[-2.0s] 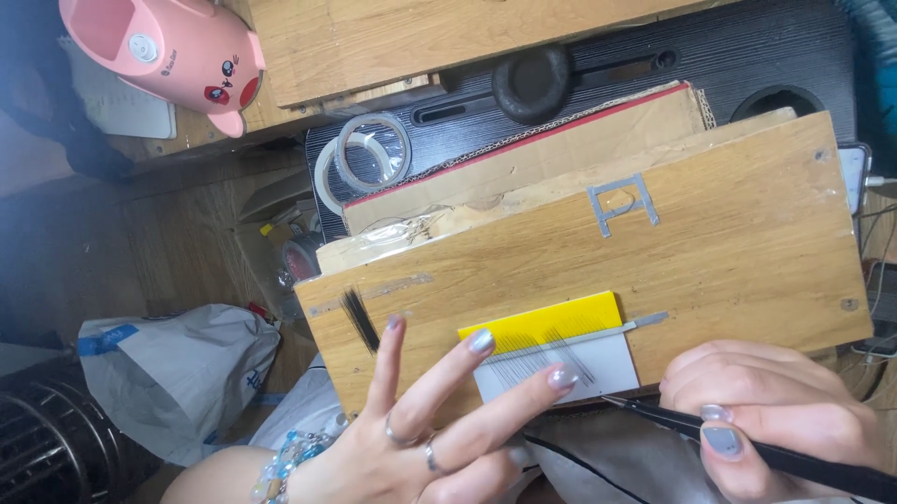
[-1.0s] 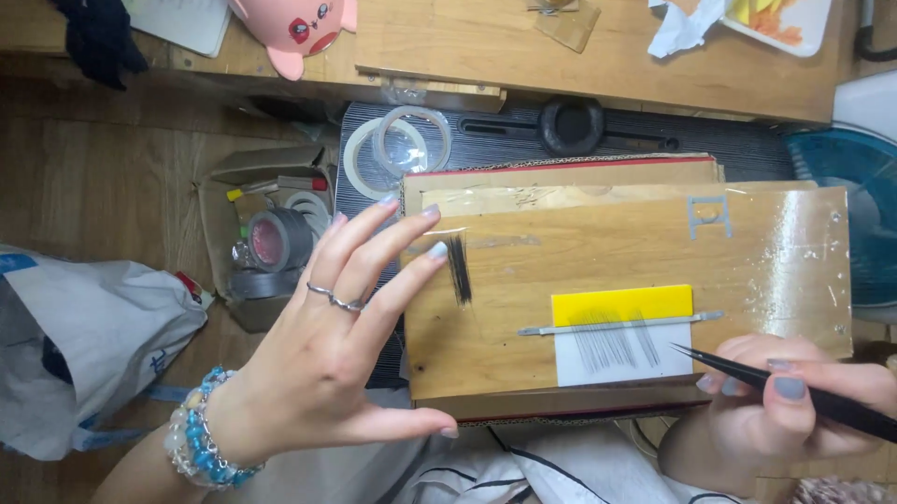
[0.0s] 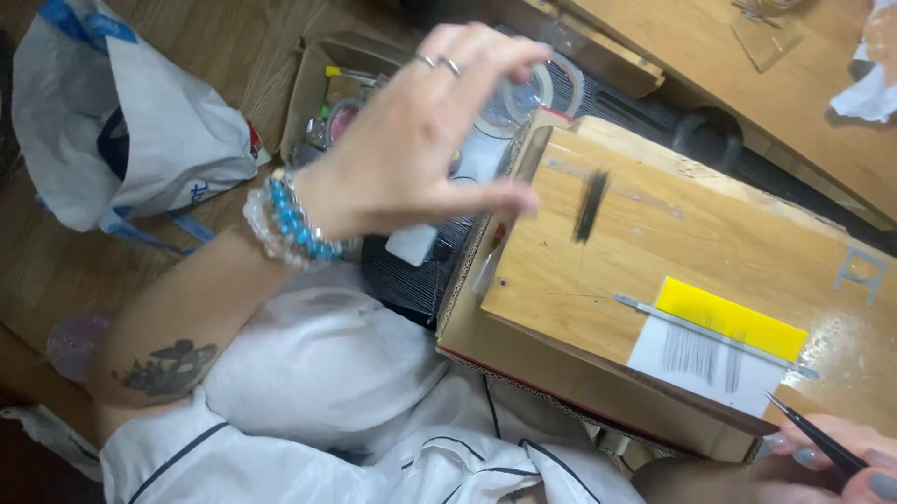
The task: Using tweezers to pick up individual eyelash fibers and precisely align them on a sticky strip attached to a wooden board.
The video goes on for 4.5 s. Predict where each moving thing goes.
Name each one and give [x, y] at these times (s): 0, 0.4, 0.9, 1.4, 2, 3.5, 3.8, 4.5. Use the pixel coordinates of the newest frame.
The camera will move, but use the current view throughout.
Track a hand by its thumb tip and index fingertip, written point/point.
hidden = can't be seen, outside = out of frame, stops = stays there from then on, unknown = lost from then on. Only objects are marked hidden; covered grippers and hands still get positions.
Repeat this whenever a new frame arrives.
black tweezers: [834, 451] [817, 446] [872, 475] outside [873, 490] [881, 484] [817, 412] [881, 497]
small white case with beaded charm: [411, 244] [416, 243] [413, 243] [480, 469] [590, 500] hidden hidden [605, 499]
left hand: [519, 211]/[522, 68] [412, 279]/[421, 207] [404, 271]/[415, 233] outside/[567, 475] outside [515, 471]/[534, 477] [518, 463]/[522, 460] outside
right hand: [887, 465]/[841, 442] [808, 443]/[765, 434] [892, 426]/[825, 423] [868, 452]/[866, 458] [859, 447]/[857, 456] [880, 454]/[869, 449] [838, 380]/[799, 381] [876, 465]/[875, 466]

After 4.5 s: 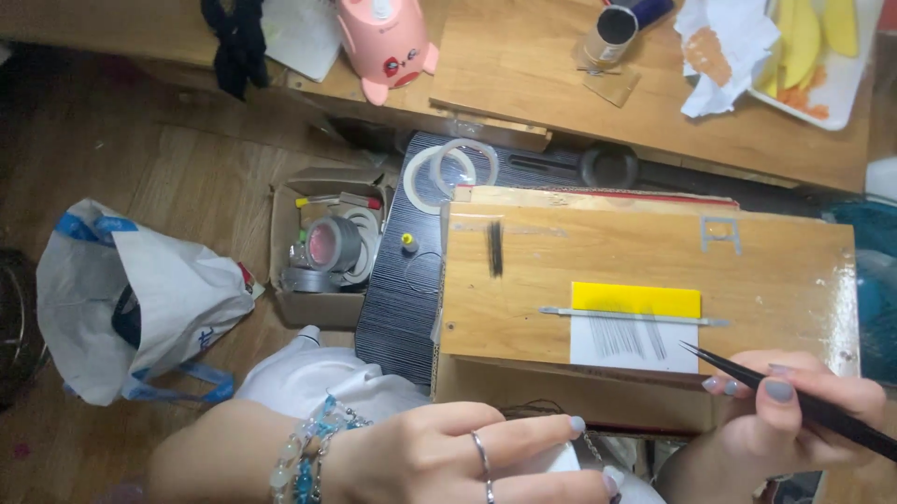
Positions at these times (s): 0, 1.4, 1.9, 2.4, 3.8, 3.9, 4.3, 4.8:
black tweezers: [796, 400] [783, 402] [812, 417] [814, 411] [734, 394] stops
right hand: [776, 373]/[788, 377] [726, 368]/[744, 360] [738, 374]/[755, 368] [764, 382]/[781, 371] [714, 397]/[727, 378] stops

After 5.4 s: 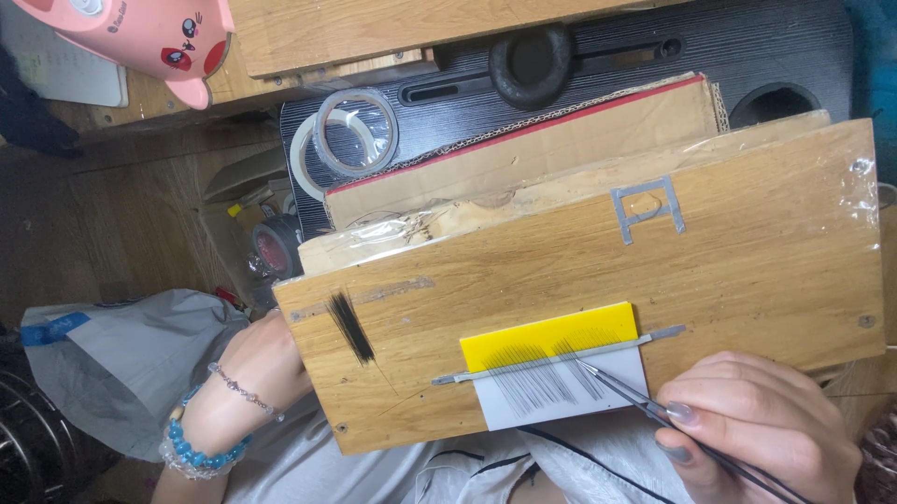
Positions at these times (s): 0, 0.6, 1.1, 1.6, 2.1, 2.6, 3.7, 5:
black tweezers: [694, 437] [693, 436] [691, 434] [695, 434] [696, 435] [731, 442] [731, 454] [432, 445]
right hand: [668, 438]/[692, 412] [667, 439]/[692, 411] [670, 437]/[692, 410] [673, 441]/[693, 409] [677, 438]/[699, 411] [692, 431]/[697, 395] [654, 411]/[671, 385] [376, 416]/[376, 393]

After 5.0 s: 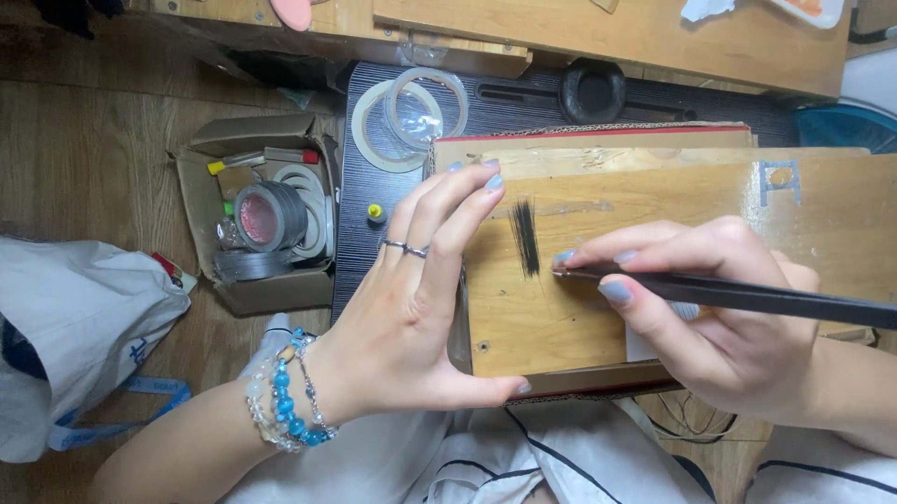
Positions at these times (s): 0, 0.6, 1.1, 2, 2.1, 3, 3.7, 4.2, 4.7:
black tweezers: [729, 294] [714, 324] [671, 377] [834, 322] [867, 320] outside outside outside outside
left hand: [535, 383]/[496, 194] [533, 377]/[497, 190] [533, 378]/[494, 191] [542, 387]/[508, 189] [543, 387]/[516, 191] [552, 389]/[540, 186] [556, 386]/[549, 184] [557, 388]/[549, 190] [559, 389]/[554, 195]
right hand: [621, 292]/[634, 265] [595, 295]/[613, 271] [572, 316]/[597, 288] [751, 323]/[732, 322] [789, 300]/[738, 315] outside outside outside outside

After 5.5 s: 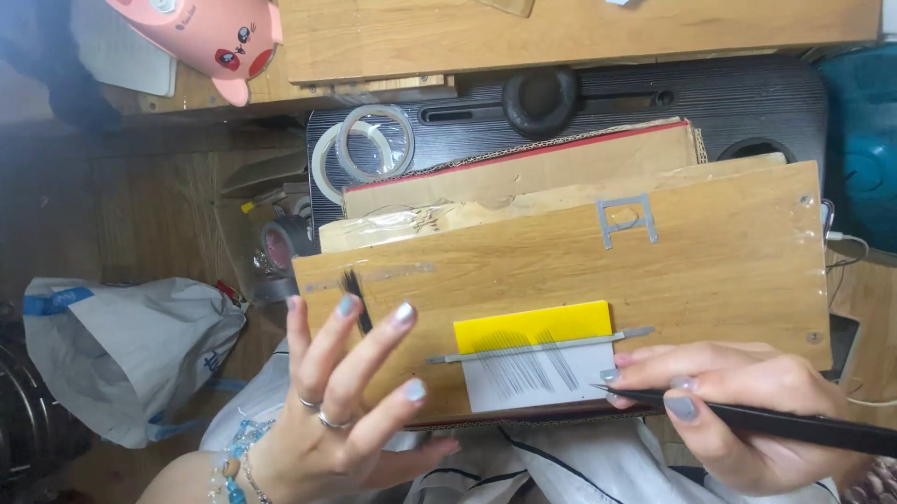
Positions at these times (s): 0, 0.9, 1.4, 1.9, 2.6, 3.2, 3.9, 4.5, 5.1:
black tweezers: [750, 416] [735, 429] [739, 424] [741, 424] [742, 424] [736, 425] [614, 409] [446, 392] [446, 400]
left hand: [455, 443]/[412, 383] [461, 422]/[441, 383] [461, 433]/[452, 396] [499, 436]/[489, 433] [503, 453]/[498, 435] [465, 474]/[436, 449] [344, 477]/[263, 301] [358, 445]/[269, 292] [374, 431]/[279, 282]
right hand: [676, 402]/[628, 387] [673, 410]/[625, 404] [669, 399]/[684, 388] [658, 402]/[628, 410] [662, 401]/[631, 409] [684, 413]/[684, 393] [588, 410]/[593, 359] [388, 373]/[393, 343] [378, 363]/[384, 345]

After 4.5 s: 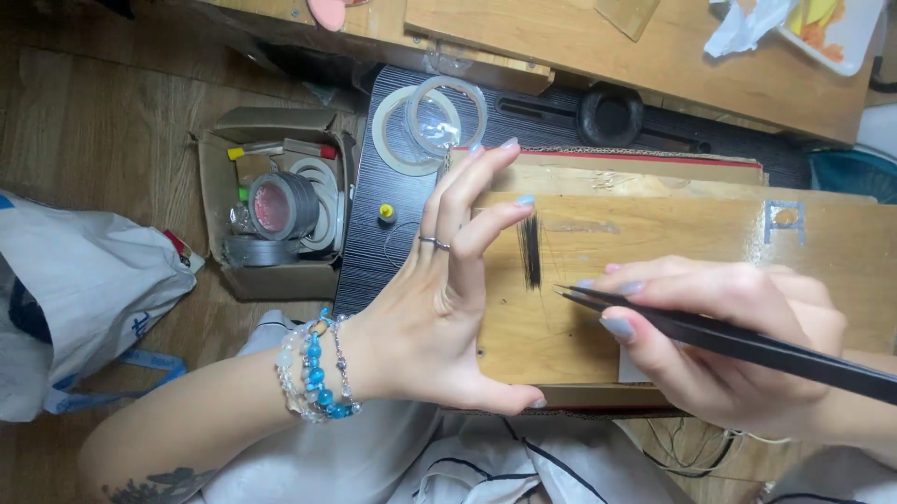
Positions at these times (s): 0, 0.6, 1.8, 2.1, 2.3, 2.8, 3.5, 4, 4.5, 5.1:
black tweezers: [729, 339] [717, 349] [765, 316] [877, 305] outside outside outside outside outside [877, 384]
left hand: [553, 400]/[529, 212] [549, 391]/[523, 206] [553, 392]/[535, 215] [572, 397]/[564, 231] [581, 396]/[578, 232] [632, 475]/[639, 361] outside [664, 460]/[693, 439] [644, 422]/[657, 390] [652, 416]/[676, 399]
right hand: [611, 324]/[634, 291] [594, 314]/[603, 295] [670, 309]/[679, 299] [851, 270]/[769, 286] outside/[892, 255] outside [896, 258]/outside [895, 259]/outside outside/[876, 331] [835, 364]/[771, 400]

